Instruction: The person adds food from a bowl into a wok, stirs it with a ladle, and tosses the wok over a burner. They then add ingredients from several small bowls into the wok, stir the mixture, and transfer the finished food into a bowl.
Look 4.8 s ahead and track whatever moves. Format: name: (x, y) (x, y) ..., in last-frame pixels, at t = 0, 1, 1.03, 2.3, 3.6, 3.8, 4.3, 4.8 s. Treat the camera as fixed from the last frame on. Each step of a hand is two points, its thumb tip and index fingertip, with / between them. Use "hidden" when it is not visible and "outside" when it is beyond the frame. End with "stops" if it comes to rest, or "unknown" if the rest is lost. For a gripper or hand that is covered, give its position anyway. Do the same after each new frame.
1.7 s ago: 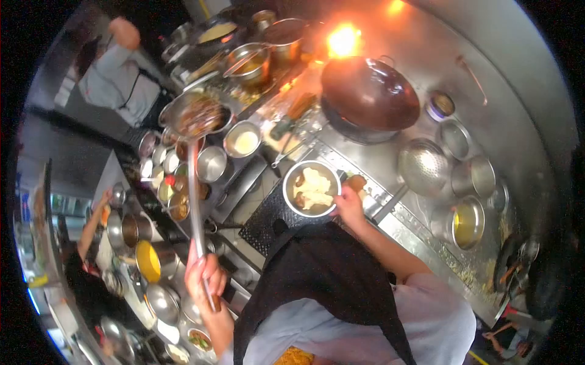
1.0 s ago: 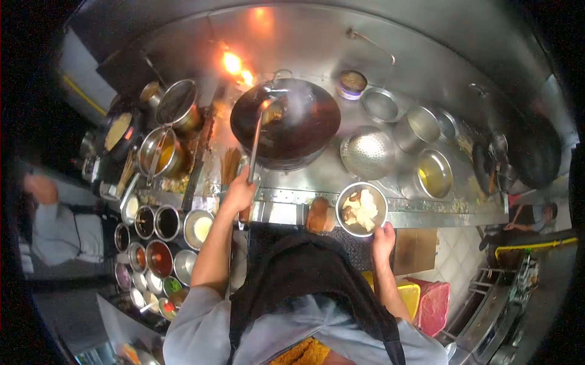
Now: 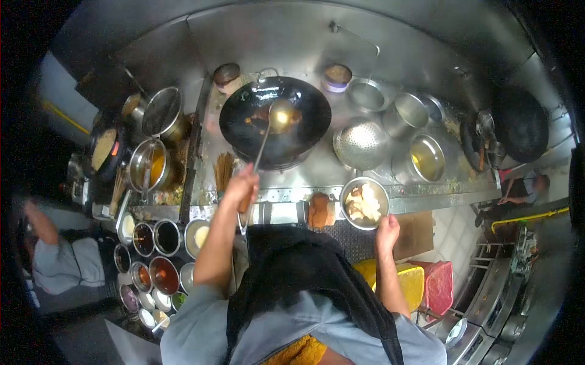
long-handled steel ladle: (267, 141) (225, 147) (224, 147) (267, 216) (233, 140) (231, 139) (240, 158) (254, 143)
black wok: (275, 119) (275, 119) (275, 119) (275, 119) (275, 119) (275, 119) (276, 127) (282, 140)
small steel bowl: (365, 203) (294, 72) (300, 68) outside hidden hidden hidden hidden
orange cloth: (319, 211) (319, 211) (319, 211) (319, 211) (316, 203) (308, 186) (289, 173) (299, 204)
left hand: (257, 175)/(251, 162) (223, 217)/(216, 193) (223, 217)/(215, 191) outside (202, 181)/(210, 159) (229, 183)/(223, 168) (206, 213)/(206, 189) (231, 204)/(228, 178)
right hand: (384, 213)/(380, 213) (293, 76)/(294, 77) (293, 75)/(293, 75) (287, 291)/(283, 289) (324, 194)/(313, 192) (318, 174)/(305, 175) (290, 159)/(285, 156) (299, 195)/(290, 192)

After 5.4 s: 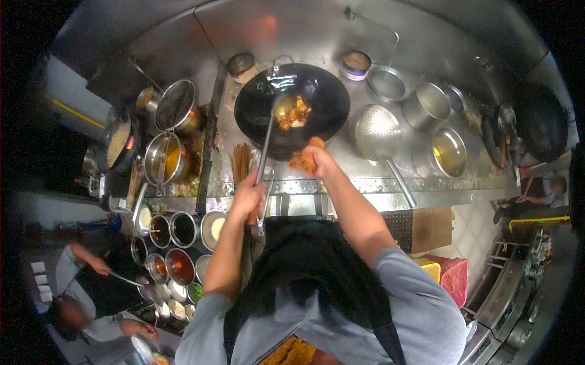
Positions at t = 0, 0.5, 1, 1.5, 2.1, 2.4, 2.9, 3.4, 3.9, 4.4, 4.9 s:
long-handled steel ladle: (268, 140) (272, 149) (254, 143) (256, 148) (318, 124) (436, 116) (445, 121) (390, 99) (270, 122) (264, 164) (259, 147)
black wok: (292, 109) (294, 121) (294, 113) (295, 119) (301, 122) (306, 118) (315, 117) (309, 109) (292, 111) (296, 118) (296, 115)
orange cloth: (306, 157) (308, 183) (307, 159) (308, 165) (328, 179) hidden hidden hidden (306, 159) (299, 171) (306, 164)
left hand: (263, 182)/(258, 165) (249, 197)/(249, 174) (237, 187)/(232, 169) (224, 200)/(226, 172) (276, 197)/(278, 165) (425, 134)/(417, 120) (441, 128)/(435, 125) (366, 116)/(365, 115) (251, 148)/(253, 130) (241, 207)/(242, 185) (243, 197)/(238, 172)
right hand: (305, 140)/(296, 146) (310, 170)/(302, 169) (308, 145)/(302, 145) (310, 148)/(302, 149) (315, 166)/(311, 166) (324, 167)/(319, 166) (334, 164)/(326, 160) (328, 145)/(322, 144) (306, 147)/(299, 147) (302, 158)/(297, 156) (306, 148)/(299, 148)

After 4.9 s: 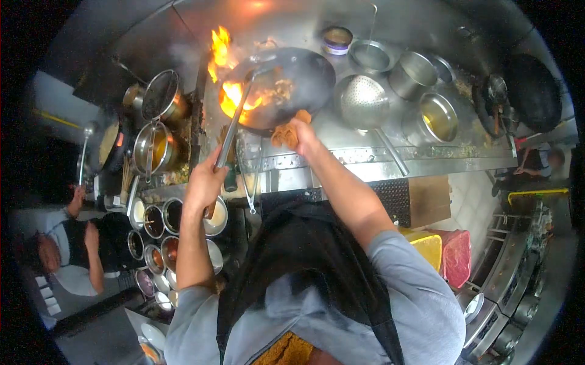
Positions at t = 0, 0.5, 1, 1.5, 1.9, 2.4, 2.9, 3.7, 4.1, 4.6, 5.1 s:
long-handled steel ladle: (238, 114) (234, 113) (237, 114) (251, 126) (241, 131) (234, 129) (248, 125) (251, 125) (234, 138) (235, 150) (218, 144)
black wok: (278, 89) (274, 88) (274, 88) (275, 94) (276, 94) (274, 93) (279, 107) (276, 104) (275, 101) (281, 120) (283, 114)
orange cloth: (289, 131) (289, 130) (289, 129) (286, 144) (289, 136) (289, 133) (295, 179) (294, 170) (287, 157) (298, 183) (303, 172)
left hand: (225, 167)/(219, 143) (225, 164)/(218, 144) (228, 164)/(221, 146) (234, 170)/(232, 149) (220, 181)/(217, 158) (213, 179)/(210, 158) (232, 180)/(227, 158) (232, 178)/(231, 156) (208, 189)/(207, 166) (221, 186)/(219, 162) (219, 161)/(218, 149)
right hand: (289, 119)/(283, 119) (291, 116)/(282, 119) (289, 117)/(286, 117) (288, 135)/(283, 134) (292, 124)/(285, 125) (290, 120)/(283, 121) (295, 163)/(287, 162) (294, 159)/(285, 159) (292, 141)/(284, 143) (299, 166)/(290, 164) (305, 159)/(303, 153)

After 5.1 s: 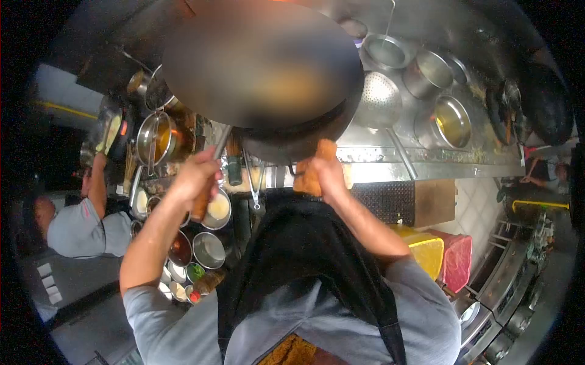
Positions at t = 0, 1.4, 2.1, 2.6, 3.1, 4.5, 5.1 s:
long-handled steel ladle: (222, 144) (321, 171) (375, 301) (396, 307) (401, 312) (407, 360) (410, 349)
black wok: (292, 111) (312, 114) (329, 281) (352, 309) (355, 312) (359, 332) (363, 311)
orange cloth: (311, 173) (375, 157) (391, 241) (394, 270) (395, 274) (397, 283) (404, 266)
left hand: (223, 163)/(222, 148) (345, 217)/(331, 197) (421, 299)/(395, 300) (434, 300)/(414, 307) (436, 305)/(418, 305) (424, 340)/(415, 348) (442, 330)/(426, 337)
right hand: (313, 160)/(311, 153) (368, 145)/(359, 154) (381, 243)/(376, 244) (384, 276)/(381, 276) (387, 280)/(385, 281) (388, 293)/(385, 292) (396, 274)/(392, 272)

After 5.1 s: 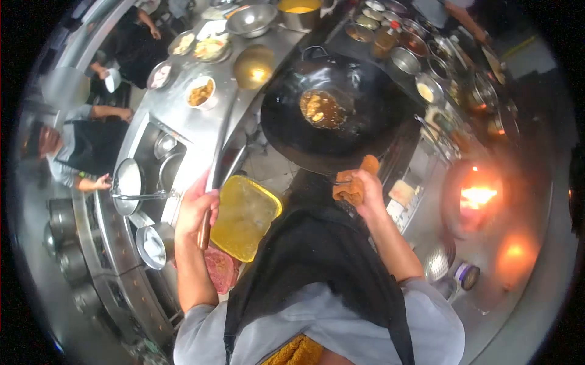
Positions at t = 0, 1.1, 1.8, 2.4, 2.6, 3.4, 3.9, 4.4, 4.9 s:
long-handled steel ladle: (224, 132) (285, 183) (165, 141) (239, 145) (274, 144) (220, 158) (171, 141) (294, 91) (485, 133)
black wok: (335, 114) (336, 129) (324, 119) (336, 124) (335, 128) (328, 125) (356, 120) (454, 173) (471, 200)
orange cloth: (352, 184) (337, 202) (336, 199) (339, 205) (338, 207) (331, 209) (362, 209) (432, 229) (458, 210)
left hand: (216, 189)/(214, 165) (255, 218)/(269, 205) (168, 173)/(166, 156) (226, 192)/(225, 166) (259, 187)/(260, 163) (204, 207)/(212, 186) (180, 178)/(171, 159) (269, 158)/(277, 141) (441, 138)/(449, 127)
right hand: (356, 169)/(350, 168) (341, 188)/(332, 188) (341, 184)/(336, 183) (345, 191)/(341, 189) (344, 192)/(340, 190) (335, 192)/(329, 190) (369, 195)/(361, 191) (443, 215)/(439, 210) (467, 211)/(463, 201)

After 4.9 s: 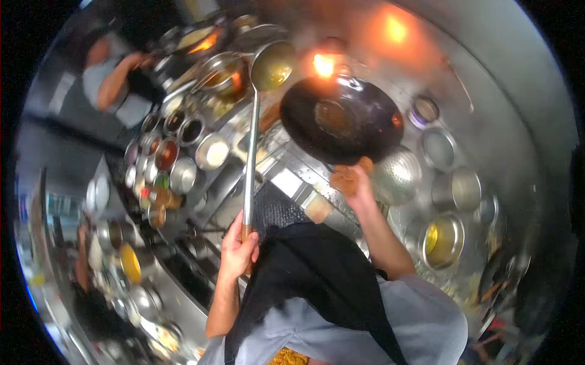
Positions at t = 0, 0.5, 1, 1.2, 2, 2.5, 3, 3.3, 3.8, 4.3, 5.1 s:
long-handled steel ladle: (253, 141) (388, 90) (418, 104) (432, 126) (414, 140) (280, 113) (410, 151) (441, 171) (421, 145) (285, 116) (438, 166)
black wok: (342, 120) (339, 105) stops
orange cloth: (347, 177) (331, 169) (336, 293) (350, 290) (364, 291) (328, 248) (354, 296) (354, 324) (356, 278) (307, 199) hidden
left hand: (258, 233)/(246, 206) (345, 117)/(354, 99) (400, 108)/(401, 108) (405, 144)/(410, 136) (389, 146)/(399, 151) (247, 144)/(257, 140) (376, 183)/(383, 168) (438, 184)/(439, 185) (399, 149)/(407, 152) (253, 134)/(256, 133) (428, 188)/(429, 184)
right hand: (352, 163)/(339, 164) (343, 159)/(335, 162) (358, 293)/(353, 286) (365, 286)/(360, 281) (380, 289)/(373, 278) (342, 240)/(337, 236) (367, 292)/(363, 286) (367, 322)/(362, 315) (360, 271)/(365, 266) (305, 194)/(315, 189) (330, 316)/(334, 321)

